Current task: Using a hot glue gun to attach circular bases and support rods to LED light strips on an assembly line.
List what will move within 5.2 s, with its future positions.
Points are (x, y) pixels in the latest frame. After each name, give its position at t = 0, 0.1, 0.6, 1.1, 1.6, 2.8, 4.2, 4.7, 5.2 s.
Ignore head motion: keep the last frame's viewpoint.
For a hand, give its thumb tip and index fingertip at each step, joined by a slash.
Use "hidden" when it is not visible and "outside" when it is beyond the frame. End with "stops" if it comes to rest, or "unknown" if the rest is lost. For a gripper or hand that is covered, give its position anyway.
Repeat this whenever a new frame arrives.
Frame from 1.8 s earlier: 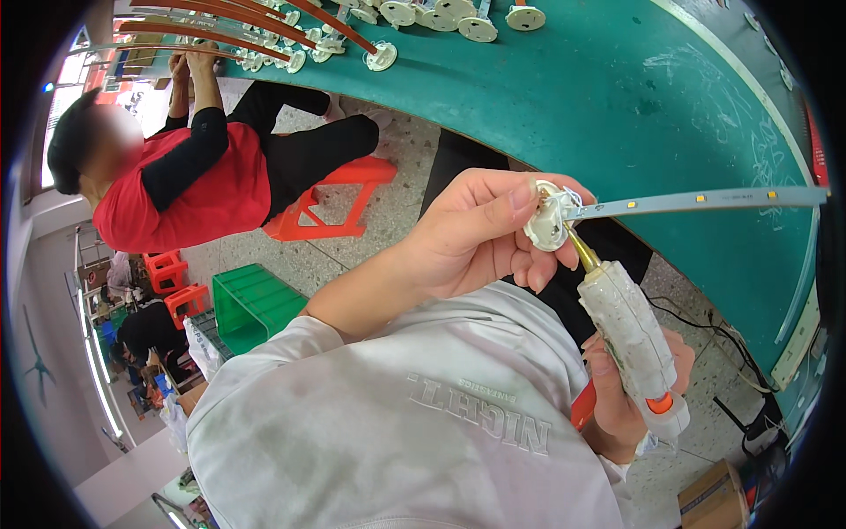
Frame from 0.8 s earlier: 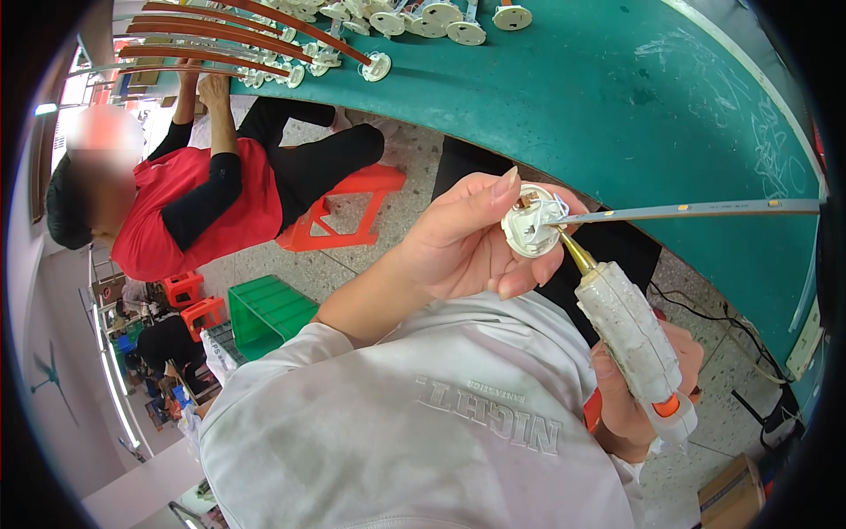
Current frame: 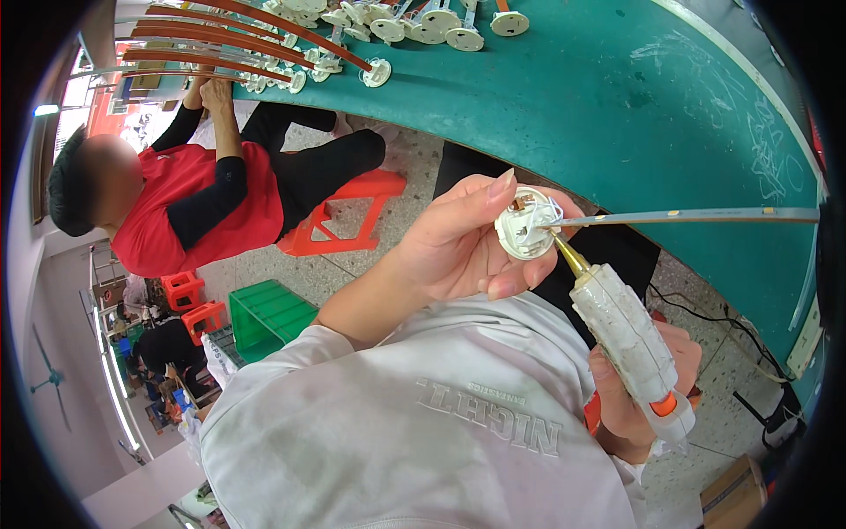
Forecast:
white hot glue gun: (627, 336) (627, 334) (626, 337) (625, 336) (621, 322) (741, 107) (741, 107) (729, 124) (746, 147)
LED strip with round white base: (670, 214) (671, 209) (671, 210) (665, 170) (655, 126) hidden hidden hidden hidden
LED strip with round white base: hidden hidden hidden hidden hidden hidden outside (660, 6) (667, 79)
left hand: (488, 151)/(582, 206) (489, 148)/(582, 201) (498, 163)/(576, 215) (491, 148)/(582, 202) (494, 145)/(566, 184) (617, 144)/(602, 52) (497, 86)/(476, 55) (552, 110)/(537, 65) (509, 153)/(534, 124)
right hand: (591, 365)/(620, 332) (591, 363)/(620, 330) (599, 352)/(608, 321) (606, 355)/(607, 326) (609, 347)/(626, 318) (768, 79)/(767, 87) outside (721, 132)/(737, 103) (756, 175)/(773, 152)

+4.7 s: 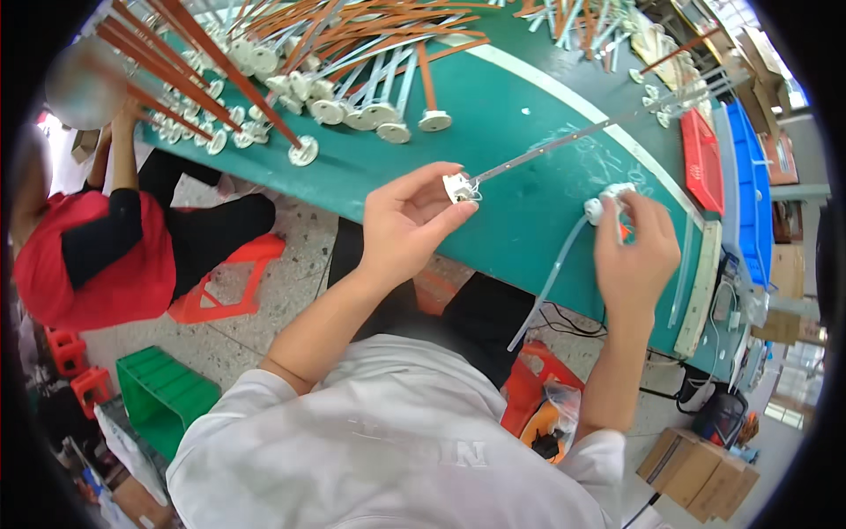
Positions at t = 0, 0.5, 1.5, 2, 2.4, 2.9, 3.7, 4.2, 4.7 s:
white hot glue gun: (611, 209) (621, 210) (533, 321) (532, 327) (530, 328) (527, 326) (527, 328) (517, 317) (518, 327)
LED strip with round white base: (582, 132) (571, 192) (549, 204) (549, 227) (549, 234) (544, 235) (541, 232) (529, 212) (535, 211)
left hand: (474, 210)/(467, 170) (441, 248)/(456, 219) (436, 255)/(444, 215) (436, 276)/(447, 228) (441, 282)/(450, 231) (442, 285)/(447, 231) (435, 281)/(442, 229) (424, 263)/(431, 216) (403, 245)/(440, 233)
right hand: (603, 217)/(621, 196) (629, 231)/(646, 211) (504, 336)/(506, 312) (506, 342)/(503, 322) (503, 344)/(502, 324) (501, 344)/(500, 322) (500, 346)/(500, 329) (493, 337)/(493, 320) (498, 345)/(499, 331)

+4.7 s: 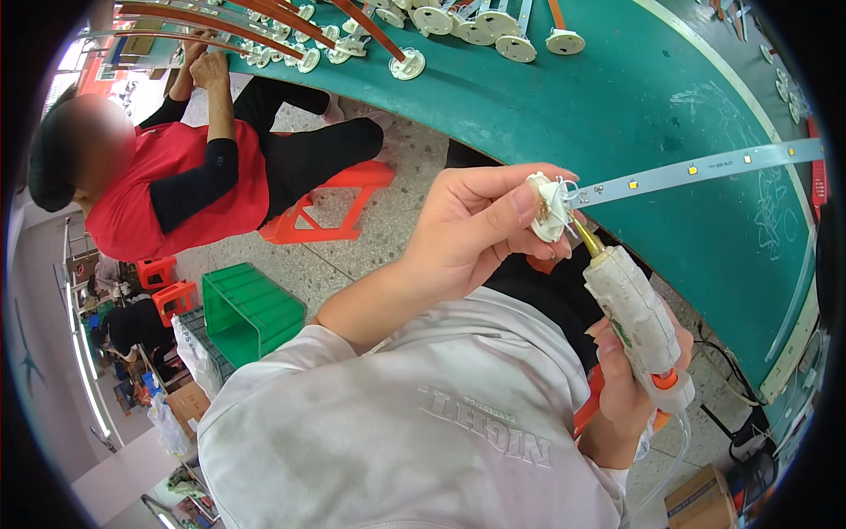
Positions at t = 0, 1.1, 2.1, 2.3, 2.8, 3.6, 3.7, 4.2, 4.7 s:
white hot glue gun: (636, 316) (636, 329) (634, 331) (634, 331) (629, 331) (703, 283) (751, 262) (768, 215) (767, 219)
LED strip with round white base: (687, 171) (693, 197) (690, 216) (693, 215) (691, 202) (709, 125) (703, 97) (765, 74) hidden
left hand: (520, 181)/(566, 176) (488, 151)/(583, 206) (479, 159)/(570, 201) (483, 154)/(581, 214) (483, 157)/(572, 202) (526, 153)/(567, 149) (529, 140)/(564, 131) (589, 118)/(610, 107) (634, 174)/(643, 122)
right hand: (609, 332)/(614, 314) (608, 349)/(617, 349) (611, 346)/(621, 350) (607, 348)/(616, 347) (607, 349)/(622, 353) (684, 297)/(688, 287) (734, 264)/(735, 260) (769, 235)/(791, 223) (789, 120)/(783, 121)

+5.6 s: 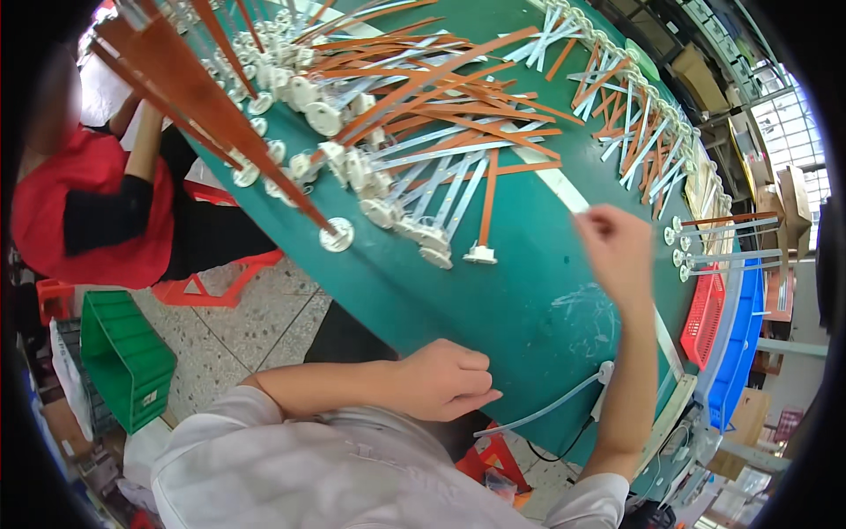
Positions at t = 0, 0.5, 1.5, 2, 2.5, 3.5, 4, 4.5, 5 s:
white hot glue gun: (604, 384) (604, 384) (604, 384) (604, 384) (604, 384) (604, 384) (604, 384) (631, 373) (575, 461)
LED strip with round white base: (489, 201) (544, 292) (611, 466) (604, 465) (601, 467) (573, 483) (607, 421) (595, 394) (578, 413)
left hand: (495, 396)/(470, 393) (441, 377)/(438, 372) (506, 464)/(534, 430) (499, 464)/(529, 434) (495, 467)/(527, 438) (498, 487)/(522, 441) (492, 435)/(512, 389) (478, 406)/(497, 369) (476, 412)/(497, 368)
right hand: (589, 215)/(597, 220) (550, 332)/(553, 344) (572, 449)/(574, 441) (535, 459)/(556, 441) (524, 457)/(536, 445) (540, 469)/(545, 467) (599, 423)/(614, 413) (624, 399)/(643, 382) (553, 481)/(556, 467)

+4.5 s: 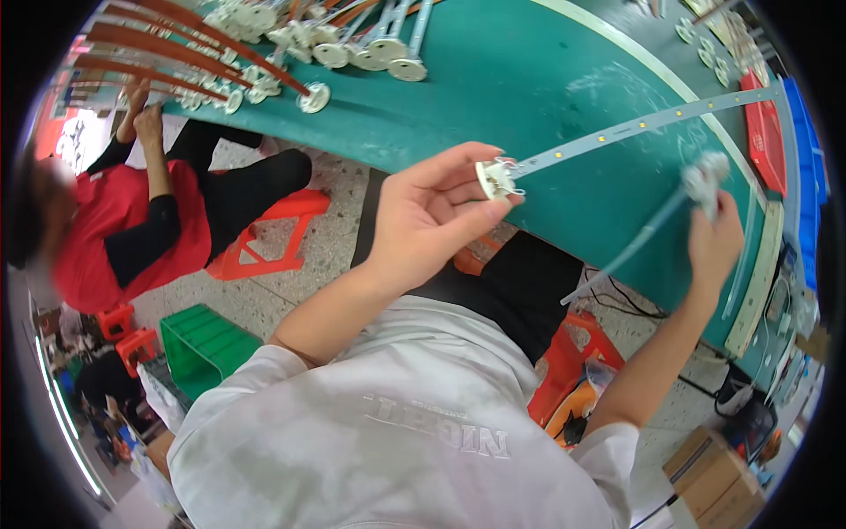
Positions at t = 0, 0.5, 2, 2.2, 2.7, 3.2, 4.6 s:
white hot glue gun: (705, 185) (668, 290) (590, 303) (589, 305) (591, 314) (589, 313) (581, 318)
LED strip with round white base: (634, 127) (628, 159) (613, 225) (614, 228) (615, 229) (608, 219) (615, 214)
left hand: (496, 203)/(500, 148) (498, 214)/(501, 146) (475, 250)/(494, 180) (474, 253)/(495, 181) (475, 251)/(492, 179) (482, 267)/(499, 209) (484, 276)/(487, 194)
right hand: (707, 215)/(721, 191) (648, 321)/(648, 301) (548, 324)/(560, 295) (547, 324)/(560, 297) (548, 333)/(557, 305) (547, 332)/(557, 301) (547, 333)/(560, 308)

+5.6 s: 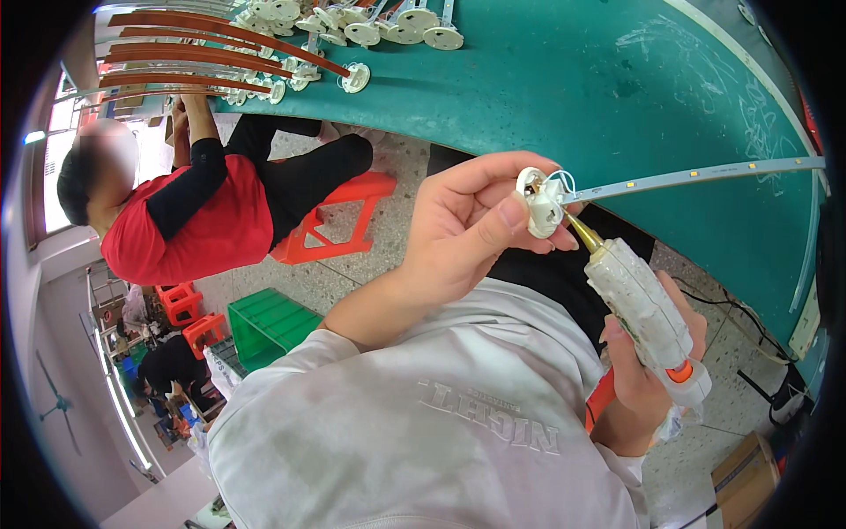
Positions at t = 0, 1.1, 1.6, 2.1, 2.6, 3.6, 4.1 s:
white hot glue gun: (641, 311) (644, 315) (645, 313) (638, 322) (640, 274) (752, 83) (752, 83)
LED strip with round white base: (685, 177) (682, 185) (686, 183) (686, 197) (659, 84) hidden hidden
left hand: (519, 193)/(552, 157) (473, 159)/(558, 174) (488, 160)/(563, 171) (503, 185)/(558, 170) (465, 130)/(503, 104) (614, 145)/(608, 72) (526, 160)/(495, 165)
right hand: (618, 323)/(646, 281) (618, 339)/(639, 295) (620, 334)/(637, 300) (617, 335)/(643, 309) (630, 295)/(644, 276) (740, 93)/(741, 90) unknown

